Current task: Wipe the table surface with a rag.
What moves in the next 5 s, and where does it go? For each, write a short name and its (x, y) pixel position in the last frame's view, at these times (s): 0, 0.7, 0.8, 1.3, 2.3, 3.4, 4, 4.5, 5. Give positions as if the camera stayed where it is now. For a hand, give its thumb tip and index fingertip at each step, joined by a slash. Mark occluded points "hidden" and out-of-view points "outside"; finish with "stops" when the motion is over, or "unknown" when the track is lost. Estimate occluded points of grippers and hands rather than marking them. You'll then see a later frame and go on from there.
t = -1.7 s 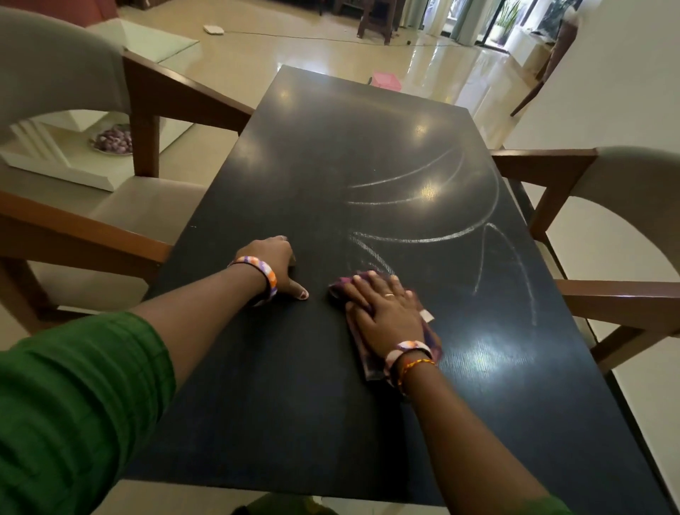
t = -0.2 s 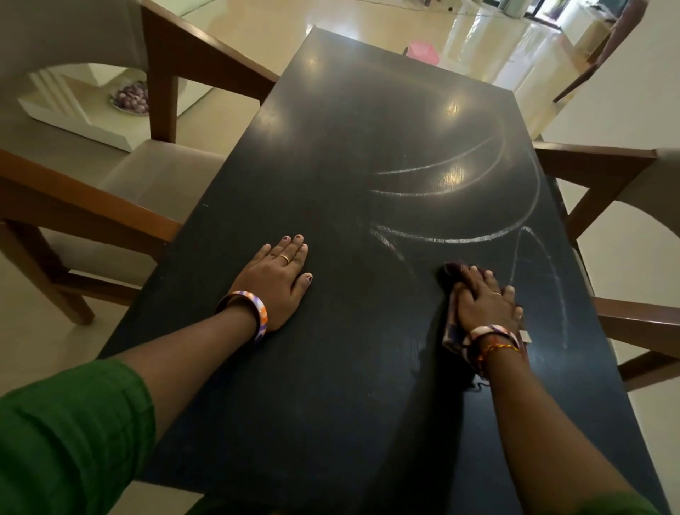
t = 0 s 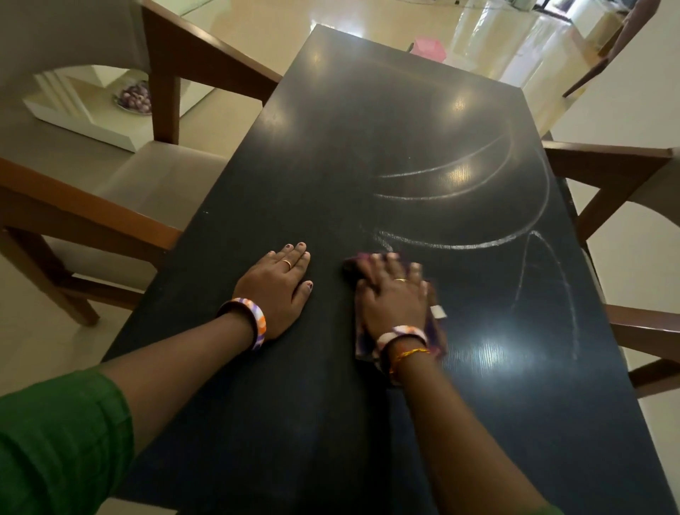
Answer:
purple plaid rag: (395, 310) (353, 270) (421, 264) (401, 245) (399, 284) (429, 207) (419, 228) (391, 222) (411, 210)
left hand: (307, 276)/(305, 248) (281, 192)/(292, 173) (282, 192)/(292, 172) (282, 194)/(291, 170) (319, 161)/(321, 149) (335, 148)/(327, 131) (343, 152)/(337, 134) stops
right hand: (366, 279)/(377, 249) (338, 242)/(338, 217) (394, 235)/(396, 217) (374, 220)/(384, 201) (364, 247)/(370, 222) (404, 178)/(407, 162) (393, 202)/(400, 182) (367, 205)/(366, 185) (388, 183)/(392, 165)

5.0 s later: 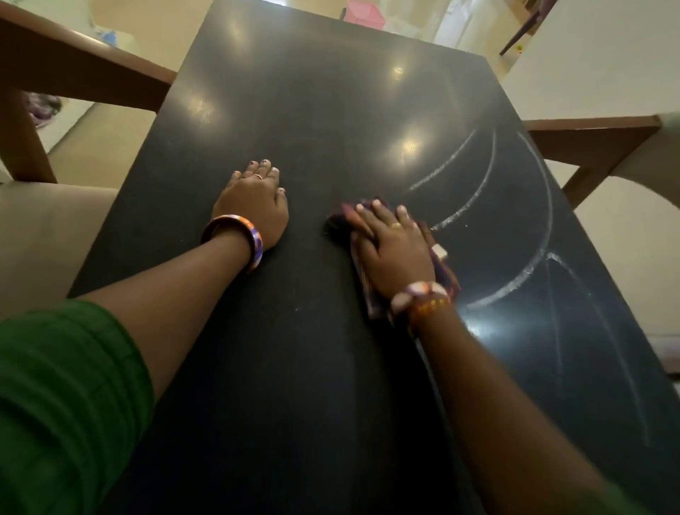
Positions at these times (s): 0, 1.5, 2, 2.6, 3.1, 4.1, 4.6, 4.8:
purple plaid rag: (395, 261) (600, 496) outside outside (653, 400) (630, 343) (612, 298) (587, 276)
left hand: (276, 187)/(270, 161) (385, 296)/(360, 250) (401, 361)/(368, 308) outside/(467, 461) (527, 464)/(460, 444) (501, 392)/(452, 403) (496, 392)/(447, 404) (493, 392)/(445, 404)
right hand: (357, 229)/(357, 198) (555, 436)/(545, 389) outside outside (624, 384)/(603, 342) (610, 333)/(577, 305) (589, 303)/(560, 280) (566, 282)/(537, 255)

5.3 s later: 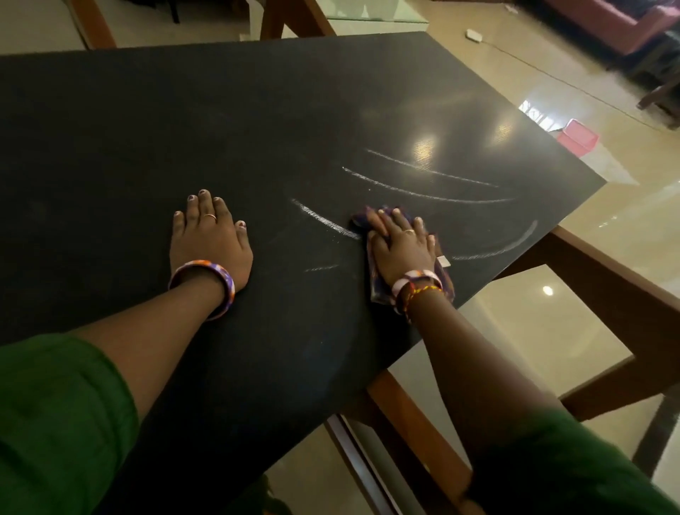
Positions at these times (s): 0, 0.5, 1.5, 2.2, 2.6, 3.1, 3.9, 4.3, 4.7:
purple plaid rag: (406, 259) (374, 250) (333, 248) (332, 224) (350, 252) (347, 241) (342, 213) (384, 276) (465, 311)
left hand: (238, 221)/(211, 193) (239, 220)/(212, 193) (239, 218)/(212, 190) (239, 219)/(212, 192) (240, 218)/(213, 191) (241, 218)/(214, 191) (240, 219)/(215, 192) (240, 219)/(213, 192) (256, 222)/(215, 195)
right hand: (363, 239)/(366, 213) (339, 224)/(339, 199) (291, 224)/(286, 196) (297, 207)/(301, 184) (311, 219)/(317, 196) (311, 210)/(314, 192) (309, 187)/(315, 168) (360, 240)/(365, 217) (443, 275)/(451, 253)

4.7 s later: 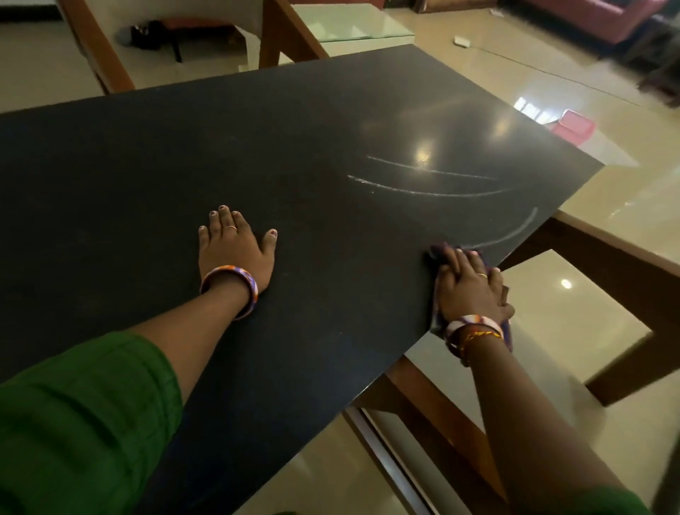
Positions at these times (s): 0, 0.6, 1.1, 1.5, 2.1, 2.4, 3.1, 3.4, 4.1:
purple plaid rag: (470, 297) (466, 302) (448, 296) (464, 283) (484, 280) (514, 252) (489, 244) (395, 262) (387, 183)
left hand: (268, 231)/(229, 209) (287, 239)/(229, 209) (278, 237)/(231, 210) (336, 220)/(328, 197) (418, 237)/(412, 243) (414, 237)/(411, 242) (321, 200)/(317, 188) (300, 180)/(285, 161) (301, 176)/(287, 156)
right hand: (445, 264)/(451, 244) (450, 270)/(458, 250) (433, 263)/(438, 241) (439, 263)/(444, 241) (469, 260)/(472, 239) (499, 229)/(502, 214) (459, 222)/(475, 205) (350, 247)/(352, 216) (353, 171)/(361, 152)

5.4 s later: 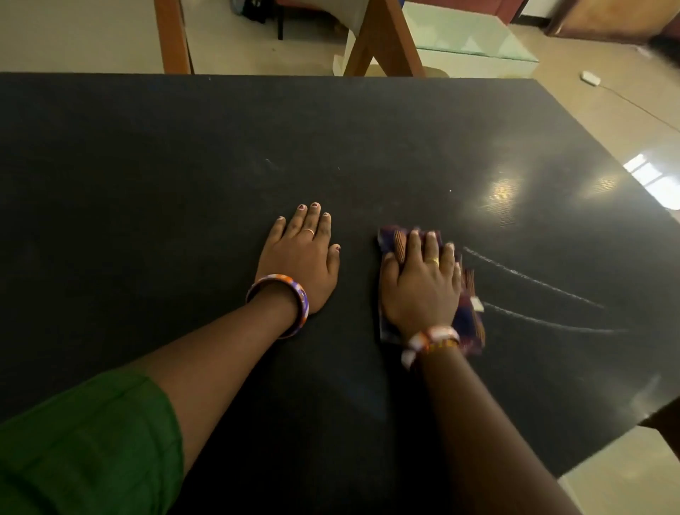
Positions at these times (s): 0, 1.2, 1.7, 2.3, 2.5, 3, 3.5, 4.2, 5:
purple plaid rag: (428, 291) (473, 283) (480, 311) (494, 276) (489, 341) (462, 363) (452, 212) (477, 364) (631, 399)
left hand: (333, 238)/(323, 201) (331, 240)/(321, 205) (332, 240)/(322, 205) (333, 239)/(322, 204) (332, 240)/(322, 205) (332, 239)/(322, 204) (334, 238)/(325, 201) (332, 237)/(323, 202) (398, 267)/(380, 229)
right hand: (393, 250)/(419, 223) (446, 245)/(472, 228) (451, 262)/(477, 242) (465, 245)/(488, 228) (457, 299)/(485, 274) (421, 316)/(439, 282) (415, 182)/(433, 170) (437, 324)/(444, 284) (623, 361)/(647, 352)

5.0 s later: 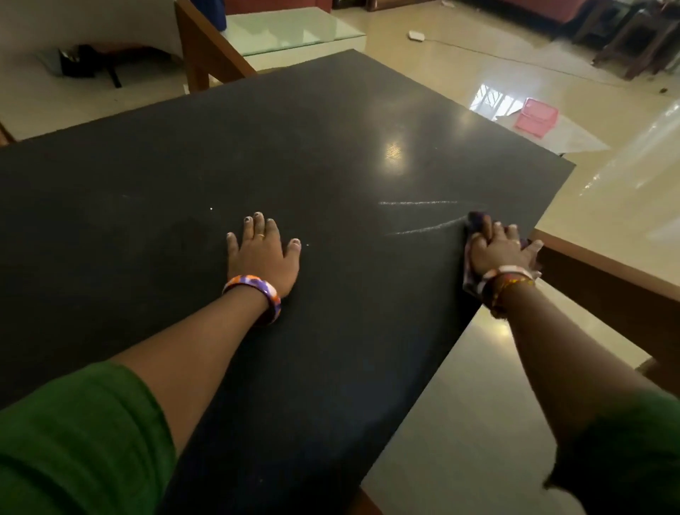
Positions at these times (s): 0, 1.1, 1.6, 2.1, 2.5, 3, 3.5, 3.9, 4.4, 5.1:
purple plaid rag: (497, 258) (501, 270) (506, 258) (497, 248) (487, 268) (473, 259) (465, 263) (454, 263) (457, 262) (449, 211)
left hand: (284, 238)/(258, 214) (294, 242)/(265, 215) (296, 240)/(265, 213) (329, 201)/(316, 177) stops
right hand: (479, 233)/(495, 220) (490, 242)/(490, 225) (494, 224)/(516, 217) (474, 213)/(488, 197) (456, 233)/(454, 205) (442, 234)/(436, 207) (427, 224)/(426, 200) (419, 238)/(412, 209) (420, 248)/(409, 220) (408, 190)/(409, 172)

